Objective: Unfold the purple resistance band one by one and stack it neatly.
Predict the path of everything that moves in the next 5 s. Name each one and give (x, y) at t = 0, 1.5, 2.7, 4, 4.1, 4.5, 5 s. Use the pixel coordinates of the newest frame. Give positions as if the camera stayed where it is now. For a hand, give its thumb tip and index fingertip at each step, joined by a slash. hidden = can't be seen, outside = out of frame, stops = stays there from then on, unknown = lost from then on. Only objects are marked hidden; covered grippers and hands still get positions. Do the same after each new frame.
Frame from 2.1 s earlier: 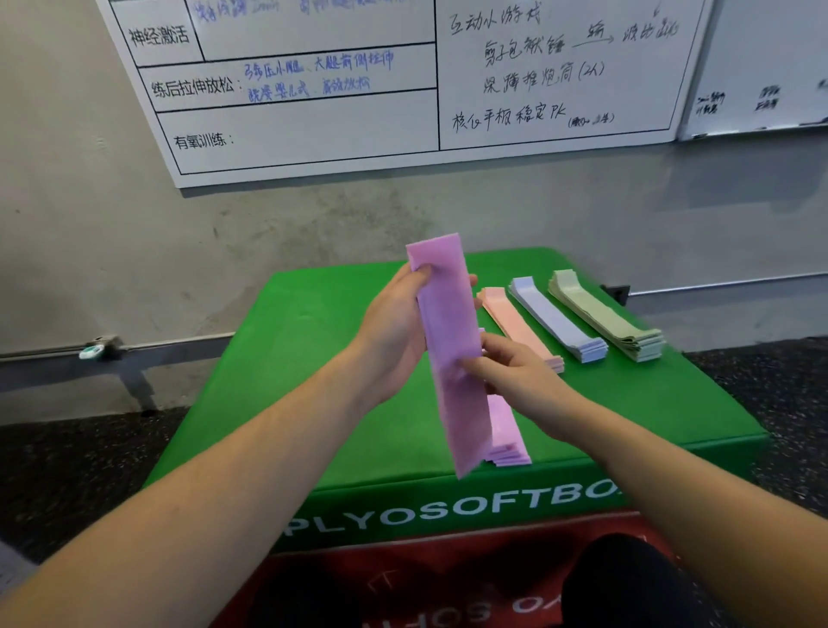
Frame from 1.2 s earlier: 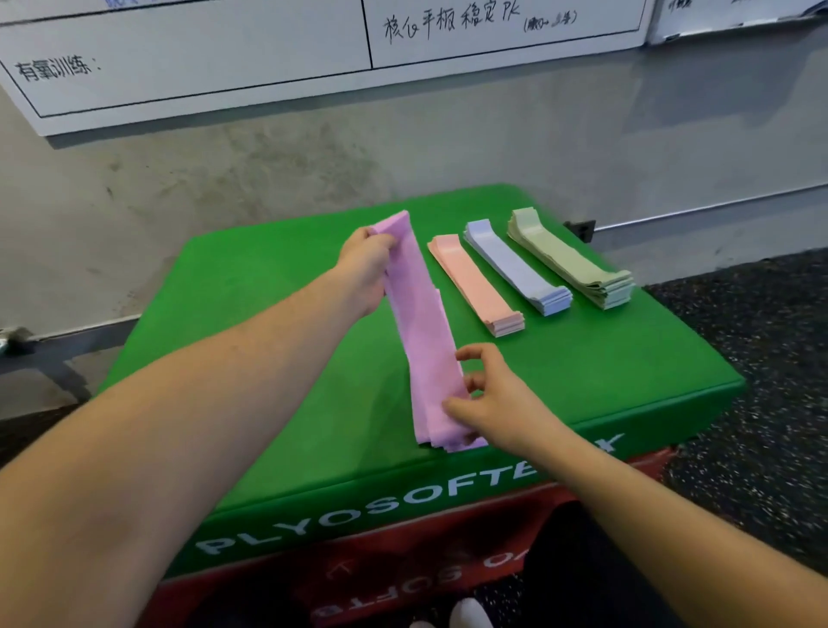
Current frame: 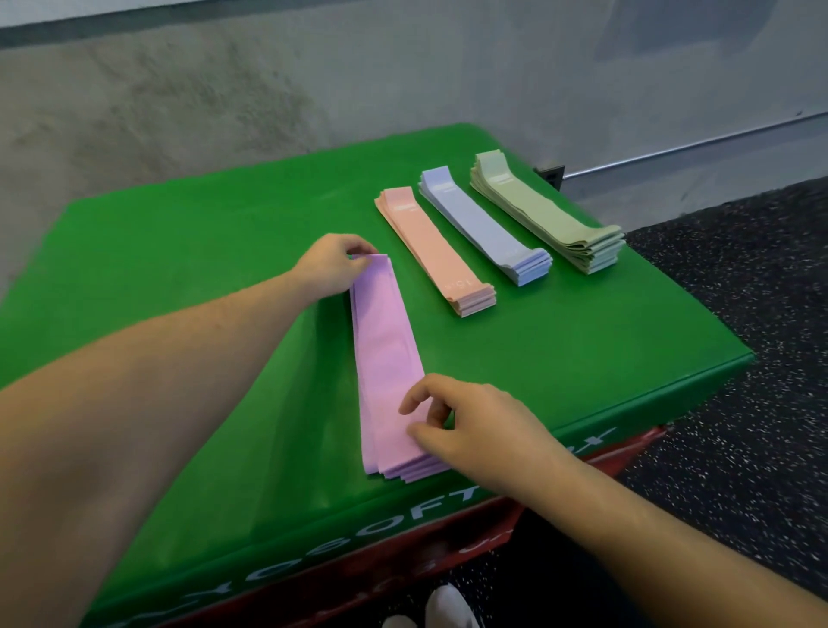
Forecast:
stack of purple resistance bands: (387, 372) (268, 400) (271, 406) (368, 275) (369, 280) (366, 273) (350, 267)
left hand: (373, 256)/(377, 254) (138, 402)/(166, 353) (152, 413)/(164, 403) (327, 212)/(336, 189) (328, 217)/(333, 197) (324, 228)/(320, 205) (330, 294)/(332, 271)
right hand: (408, 425)/(401, 416) (392, 371)/(361, 363) (405, 381)/(386, 375) (395, 309)/(390, 315) (396, 309)/(390, 315) (396, 307)/(392, 308) (410, 331)/(405, 330)

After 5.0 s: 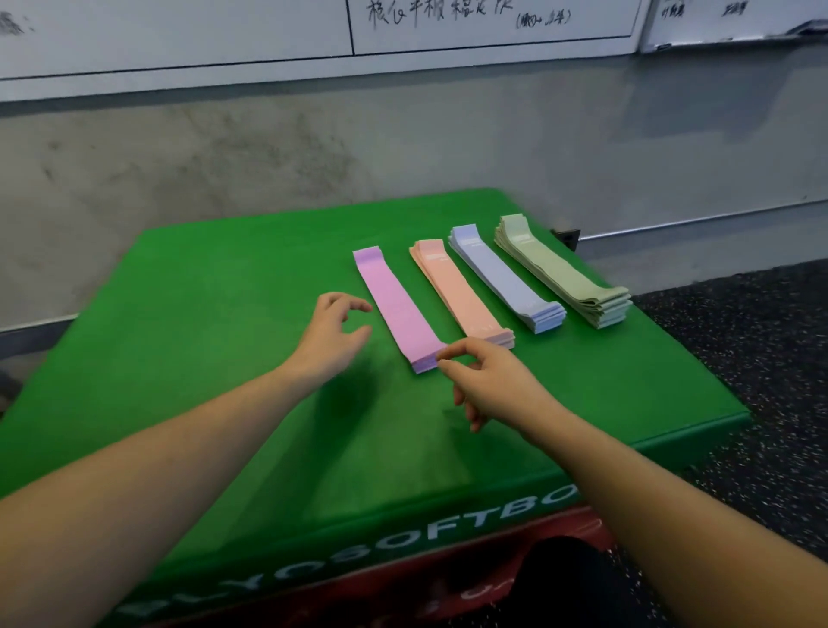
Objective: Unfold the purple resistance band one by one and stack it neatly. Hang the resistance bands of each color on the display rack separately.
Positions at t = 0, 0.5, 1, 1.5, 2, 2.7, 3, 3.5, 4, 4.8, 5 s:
peach-pink resistance band: hidden outside outside hidden outside outside (79, 419) (289, 427) (254, 409) (357, 354) (392, 346)
light green resistance band: hidden outside outside outside outside outside (157, 433) (267, 442) (251, 465) stops
left hand: (370, 326)/(374, 307) outside outside unknown
right hand: (441, 362)/(436, 362) (117, 443)/(110, 425) outside outside outside outside (206, 416)/(213, 420) (329, 424)/(328, 417) (295, 433)/(293, 384) (348, 319)/(343, 339) (388, 316)/(384, 335)

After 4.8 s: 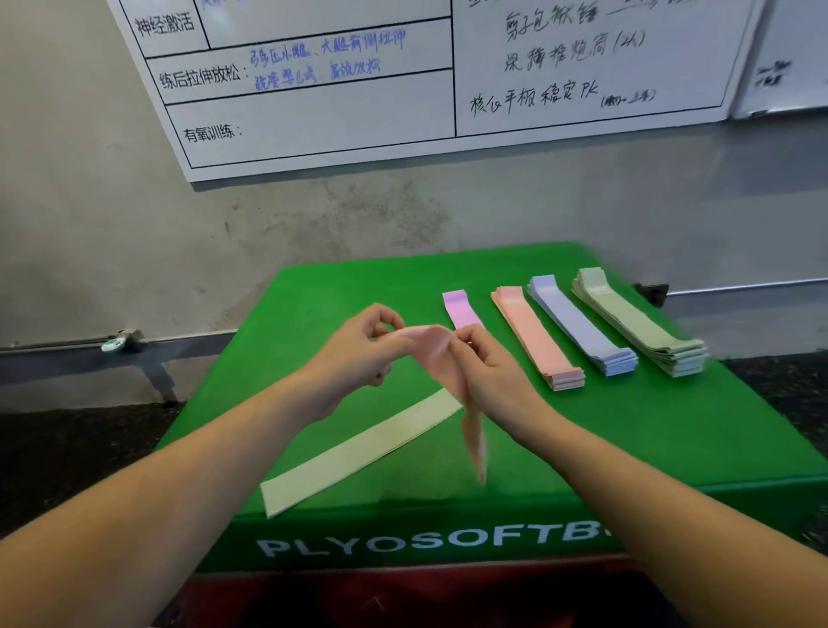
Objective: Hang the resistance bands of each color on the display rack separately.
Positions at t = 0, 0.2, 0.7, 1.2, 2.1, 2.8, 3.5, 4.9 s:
peach-pink resistance band: (449, 369) (478, 366) (520, 338) (546, 310) (534, 325) (546, 341) (538, 344) (533, 335)
left hand: (417, 338)/(405, 334) (429, 348)/(431, 347) (465, 284)/(465, 279) (507, 245)/(505, 241) (512, 279)/(508, 276) (505, 302)/(544, 304) (502, 310)/(533, 309) (370, 382)/(372, 360)
right hand: (447, 340)/(441, 355) (476, 341)/(471, 356) (535, 370)/(531, 369) (588, 363)/(572, 350) (552, 355)/(549, 357) (556, 363)/(554, 369) (538, 373)/(553, 368) (417, 385)/(415, 374)

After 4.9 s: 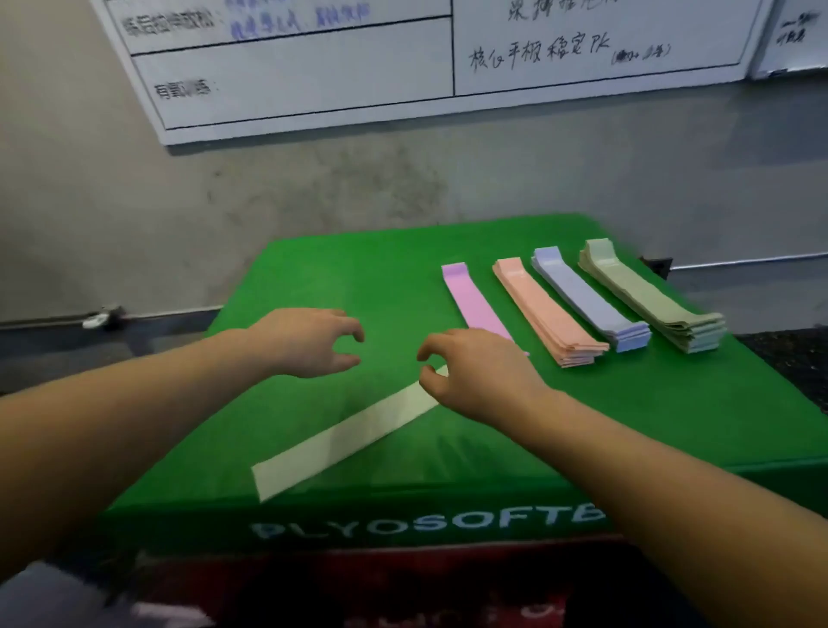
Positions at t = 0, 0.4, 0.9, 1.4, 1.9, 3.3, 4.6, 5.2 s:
light blue resistance band: hidden hidden hidden hidden hidden (301, 311) (442, 361) (496, 349)
purple resistance band: hidden hidden hidden hidden hidden (318, 424) (399, 425) (399, 425)
left hand: (365, 360)/(366, 336) (7, 521)/(23, 477) outside unknown
right hand: (417, 362)/(414, 351) (114, 439)/(125, 414) outside unknown

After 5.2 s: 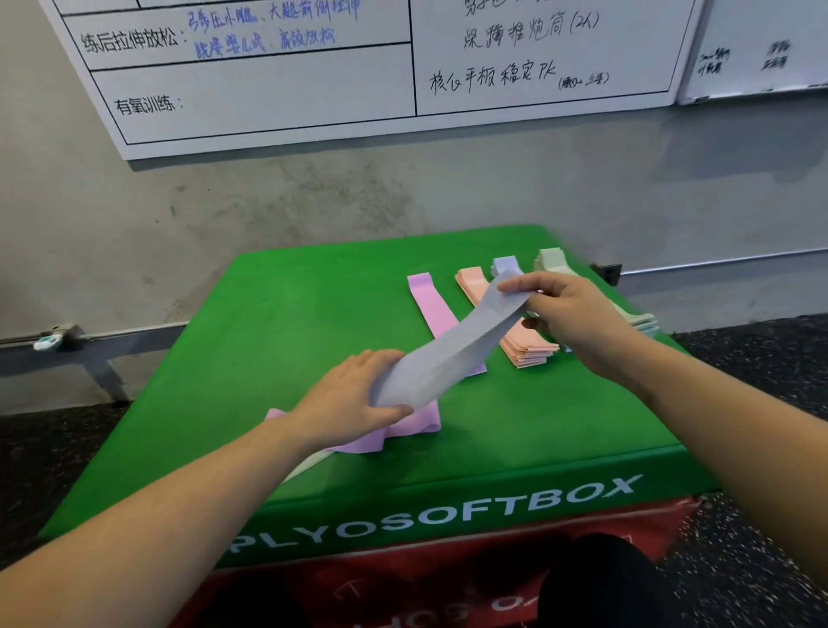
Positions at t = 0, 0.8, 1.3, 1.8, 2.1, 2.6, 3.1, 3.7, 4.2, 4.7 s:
light blue resistance band: (453, 352) (529, 356) (536, 306) (547, 271) (542, 274) (538, 300) stops
purple resistance band: (382, 431) (382, 431) (382, 431) (382, 431) (382, 431) (382, 431) (382, 431) (382, 431) (389, 421) (392, 400)
left hand: (413, 407)/(404, 355) (516, 276)/(511, 270) (510, 214)/(519, 216) (502, 207)/(505, 202) (504, 225)/(506, 222) (499, 261)/(500, 255) (494, 254)/(491, 244) (387, 375)/(387, 369) (366, 434)/(365, 411) (353, 360)/(355, 365)
right hand: (524, 299)/(499, 289) (518, 258)/(520, 248) (533, 339)/(528, 335) (581, 323)/(580, 308) (586, 305)/(570, 297) (572, 319)/(564, 325) (539, 309)/(533, 304) (407, 402)/(401, 389) (425, 408)/(410, 406) (417, 417)/(415, 382)

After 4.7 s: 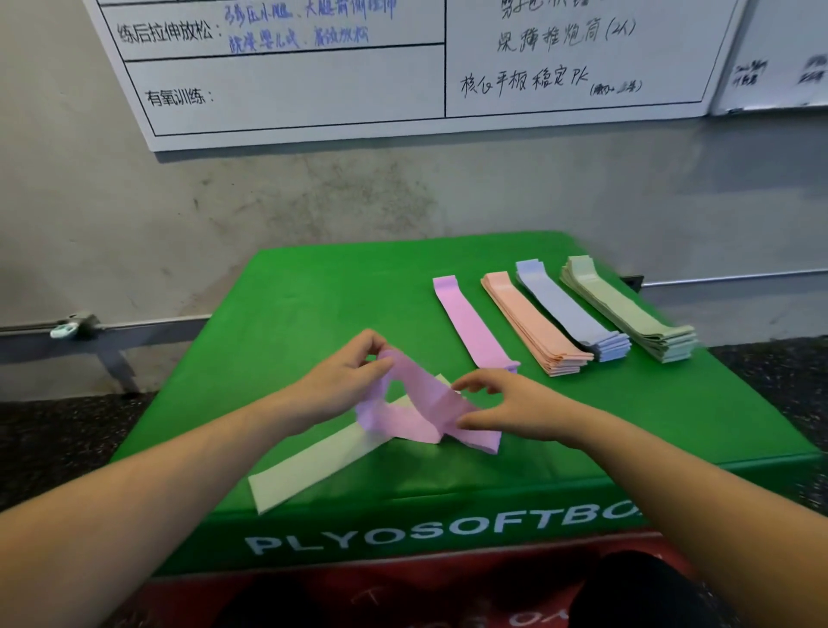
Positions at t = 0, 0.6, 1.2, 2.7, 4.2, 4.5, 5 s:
light green resistance band: (343, 448) (343, 448) (343, 448) (343, 448) (356, 431) (363, 430) (449, 393)
purple resistance band: (424, 404) (448, 388) (486, 367) (480, 296) (467, 317) stops
left hand: (391, 361)/(392, 365) (451, 323)/(443, 324) (467, 302)/(489, 309) (449, 242)/(451, 232) (417, 396)/(420, 378) (436, 393)/(420, 375) (473, 311)/(480, 313)
right hand: (457, 423)/(452, 386) (441, 332)/(453, 334) (493, 299)/(492, 282) (506, 336)/(504, 325) (437, 388)/(443, 378) (440, 378)/(438, 350) (473, 349)/(479, 331)

